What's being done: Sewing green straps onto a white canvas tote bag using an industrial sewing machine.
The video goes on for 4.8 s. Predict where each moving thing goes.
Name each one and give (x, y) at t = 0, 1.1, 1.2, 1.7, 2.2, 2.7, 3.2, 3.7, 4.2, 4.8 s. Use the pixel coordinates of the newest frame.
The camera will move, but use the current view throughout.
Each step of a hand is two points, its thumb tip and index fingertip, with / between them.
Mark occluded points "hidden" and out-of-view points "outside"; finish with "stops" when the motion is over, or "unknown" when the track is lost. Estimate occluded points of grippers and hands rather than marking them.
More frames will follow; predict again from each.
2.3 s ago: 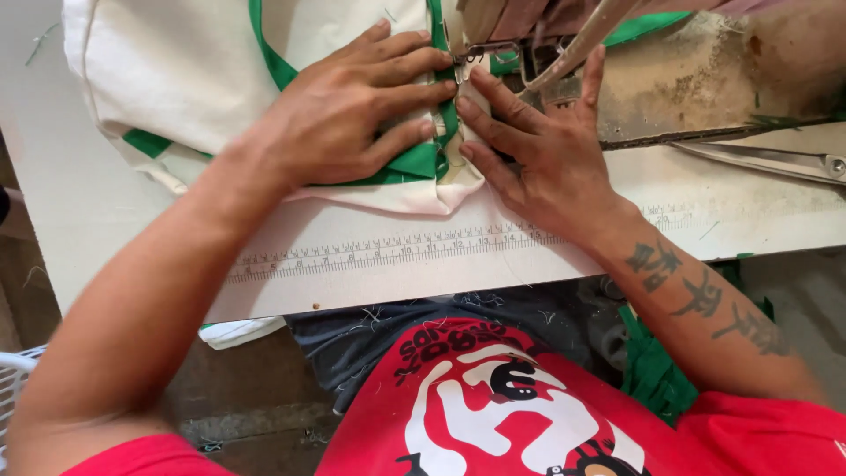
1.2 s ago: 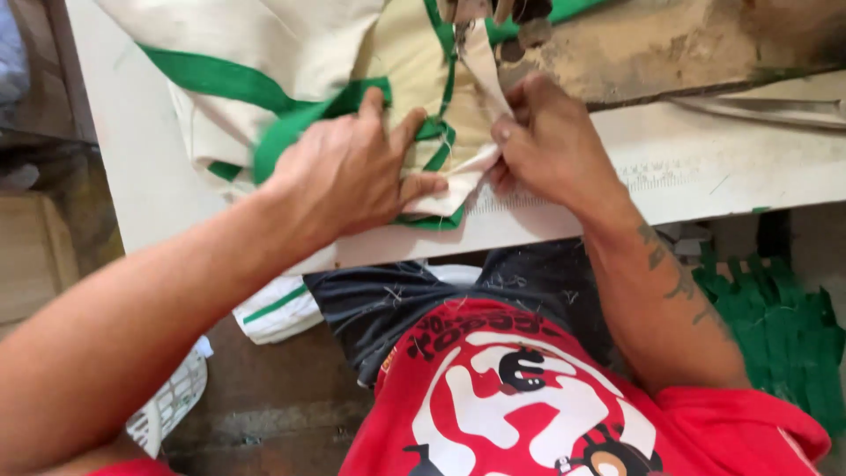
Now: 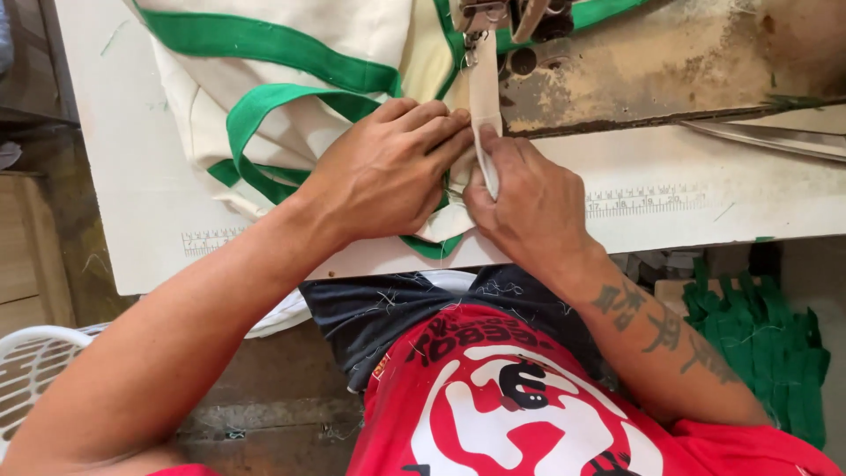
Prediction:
white canvas tote bag with green straps: (311, 99) (307, 96) (304, 95) (302, 83) (299, 80) (282, 107) (272, 93) (273, 97) (276, 96) (293, 102)
left hand: (446, 171)/(470, 128) (443, 164)/(473, 118) (443, 163)/(472, 115) (436, 153)/(473, 99) (439, 220)/(456, 142) (528, 249)/(484, 179) (478, 204)/(455, 112) (475, 212)/(473, 117) (463, 212)/(471, 131) (453, 95)/(446, 102)
right hand: (475, 171)/(486, 126) (480, 160)/(477, 107) (480, 162)/(473, 112) (479, 145)/(470, 97) (482, 120)/(473, 68) (493, 183)/(473, 153) (481, 177)/(464, 142) (509, 180)/(474, 146) (492, 203)/(512, 217) (732, 119)/(773, 108)

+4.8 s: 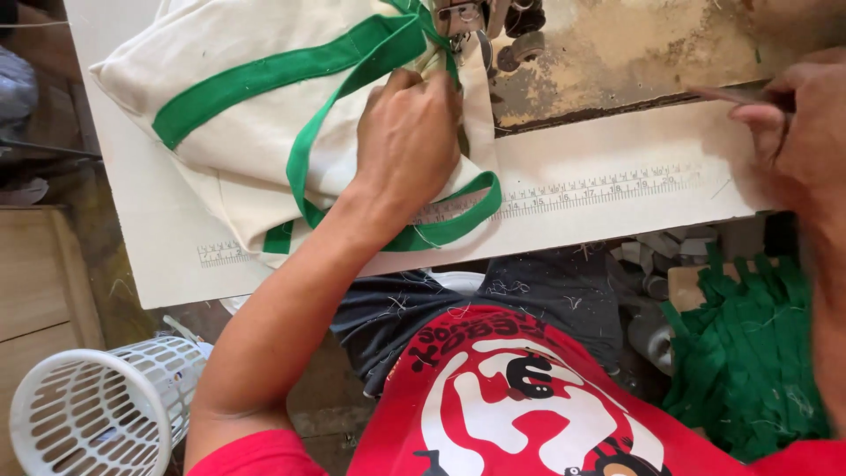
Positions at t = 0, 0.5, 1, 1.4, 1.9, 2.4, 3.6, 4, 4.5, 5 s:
white canvas tote bag with green straps: (297, 119) (306, 118) (307, 135) (301, 139) (288, 116) (275, 122) (274, 131) (285, 129) (279, 116) (269, 80)
large metal scissors: (787, 103) (646, 115) (747, 80) (756, 72) stops
left hand: (447, 101)/(441, 108) (437, 110)/(437, 105) (470, 328)/(483, 251) (490, 223)/(473, 217) (475, 174)/(464, 98) (475, 183)/(472, 103) (471, 186)/(467, 185) (476, 212)/(451, 137) (475, 202)/(466, 121) (466, 168)/(457, 88)
right hand: (725, 101)/(766, 87) (498, 113)/(547, 105) (677, 68)/(685, 33) (494, 158)/(474, 140) (489, 168)/(472, 144) (495, 177)/(471, 145) (485, 159)/(473, 147) (494, 174)/(474, 155) (502, 172)/(469, 154) (490, 145)/(464, 122)

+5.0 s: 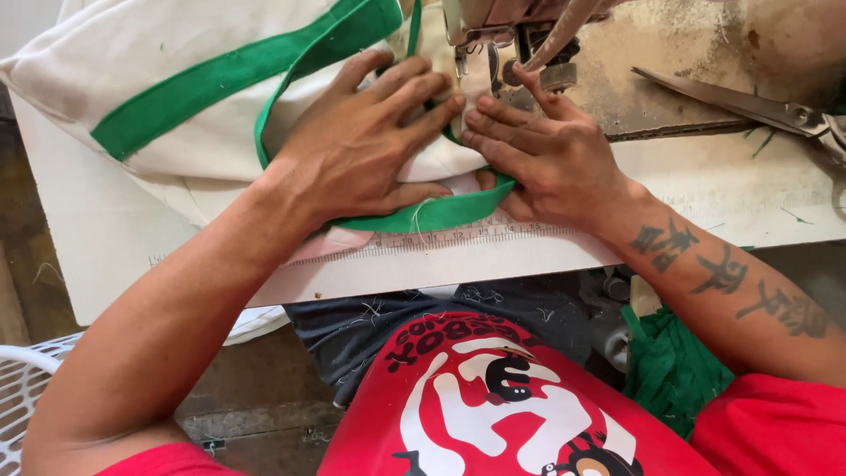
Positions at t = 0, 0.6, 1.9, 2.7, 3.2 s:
white canvas tote bag with green straps: (245, 93) (239, 106) (286, 171) (278, 145) (262, 135)
left hand: (460, 189)/(455, 100) (180, 203)/(111, 148) (453, 182)/(459, 120) (451, 184)/(467, 116) (450, 173)/(461, 96)
right hand: (487, 166)/(460, 138) (459, 194)/(454, 133) (507, 192)/(471, 179) (474, 123)/(475, 58) (477, 111)/(478, 46)

